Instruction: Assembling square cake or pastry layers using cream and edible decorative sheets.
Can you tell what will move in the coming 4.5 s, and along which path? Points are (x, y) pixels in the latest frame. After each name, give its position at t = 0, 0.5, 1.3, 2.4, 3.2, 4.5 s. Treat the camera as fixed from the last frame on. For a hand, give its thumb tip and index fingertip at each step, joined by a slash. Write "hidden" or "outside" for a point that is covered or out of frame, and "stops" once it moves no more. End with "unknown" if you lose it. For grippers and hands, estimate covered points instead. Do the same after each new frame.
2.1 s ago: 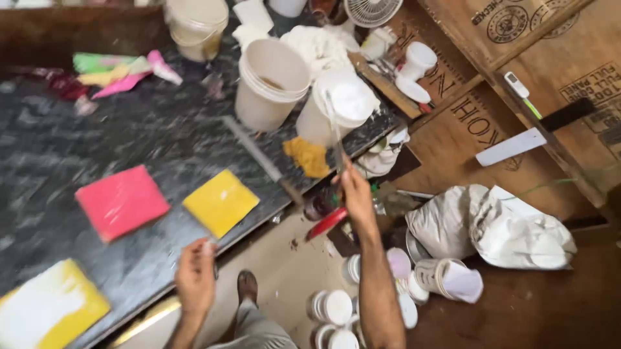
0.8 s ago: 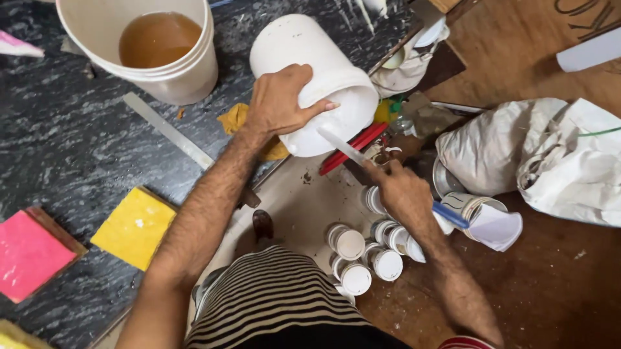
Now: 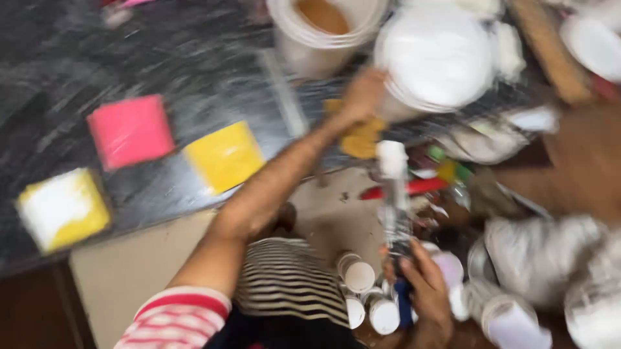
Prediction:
blue-handled icing spatula: (398, 228) (174, 198) (16, 251) (79, 210) (63, 243) (386, 52)
white bucket of cream: (429, 63) (413, 48) stops
left hand: (378, 95)/(388, 73) (89, 230)/(86, 227) (45, 267)/outside (37, 259)/outside (39, 258)/outside (66, 257)/(13, 251)
right hand: (402, 263)/(397, 239) (243, 214)/(228, 191) (99, 249)/(90, 228) (137, 221)/(131, 201) (142, 249)/(130, 230) (374, 75)/(393, 58)

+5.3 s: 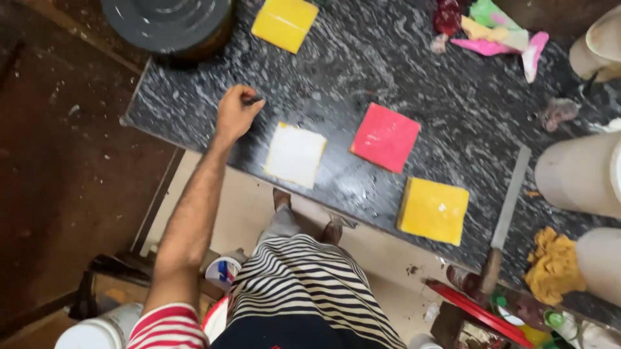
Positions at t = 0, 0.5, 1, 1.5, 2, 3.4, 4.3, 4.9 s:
split yellow cake layer: (284, 22) (283, 44) (272, 46) (274, 47) (273, 44) (274, 46) (273, 138) (280, 141)
left hand: (262, 103)/(252, 95) (279, 38)/(256, 30) (272, 44)/(264, 45) (273, 43)/(275, 40) (268, 36)/(272, 40) (271, 47)/(277, 49) (264, 136)/(266, 137) (266, 149)/(252, 119)

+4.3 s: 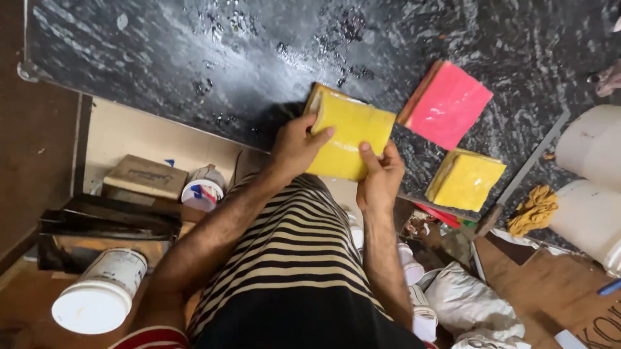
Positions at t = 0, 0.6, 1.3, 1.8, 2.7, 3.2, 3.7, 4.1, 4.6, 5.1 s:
split yellow cake layer: (349, 139) (362, 151) (360, 155) (399, 141) stops
orange cloth: (533, 210) (533, 210) (533, 210) (533, 210) (533, 210) (533, 210) (533, 210) (533, 210) (528, 196) (497, 222)
left hand: (332, 129)/(328, 123) (340, 155)/(325, 114) (345, 144)/(322, 95) (371, 151)/(379, 122) (362, 199)/(384, 149) (364, 194)/(384, 141) (340, 132)/(317, 74) (352, 171)/(373, 108) (395, 195)/(397, 154) (511, 221)/(501, 216)
right hand: (364, 145)/(369, 133) (389, 155)/(407, 133) (361, 161)/(392, 127) (414, 198)/(426, 177) (391, 219)/(400, 198) (410, 221)/(421, 203) (389, 234)/(399, 218) (429, 235)/(438, 217) (532, 203)/(547, 196) (497, 294)/(530, 265)

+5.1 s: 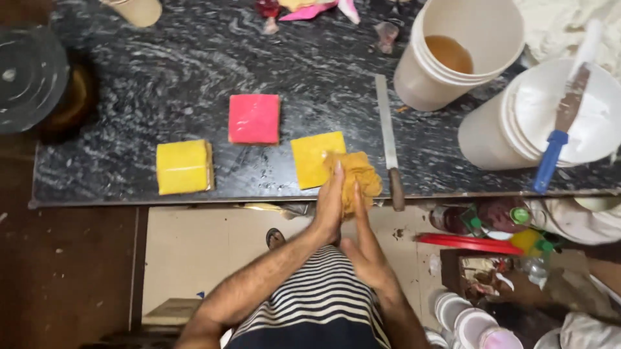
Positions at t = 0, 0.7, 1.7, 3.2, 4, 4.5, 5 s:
orange cloth: (353, 179) (366, 215) (325, 211) (355, 218) (362, 221) (351, 218) (363, 211)
left hand: (338, 168)/(357, 173) (356, 237)/(360, 214) (326, 219)/(331, 195) (293, 219)/(343, 250) (325, 302)/(351, 256) (339, 242)/(349, 223) (330, 215)/(360, 220)
right hand: (336, 234)/(357, 190) (354, 222)/(355, 206) (324, 218)/(355, 190) (373, 212)/(372, 191) (374, 207)/(363, 194) (340, 230)/(345, 210) (358, 216)/(377, 199)

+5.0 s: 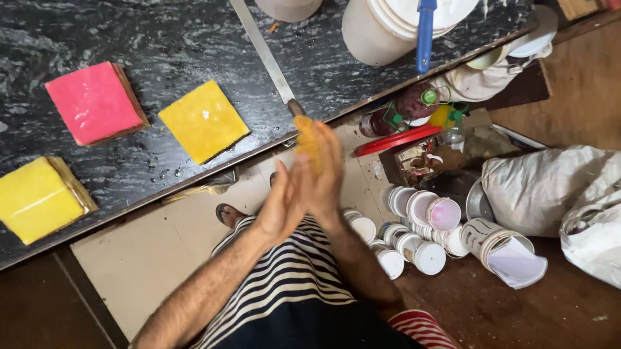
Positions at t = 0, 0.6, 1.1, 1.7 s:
orange cloth: (309, 143) (331, 103) (331, 103) hidden
left hand: (275, 164)/(311, 154) (256, 220)/(261, 207) (317, 228)/(310, 225) (257, 187)/(248, 174)
right hand: (304, 152)/(316, 125) (344, 101)/(365, 83) (360, 273)/(360, 267) (349, 274)/(340, 269)

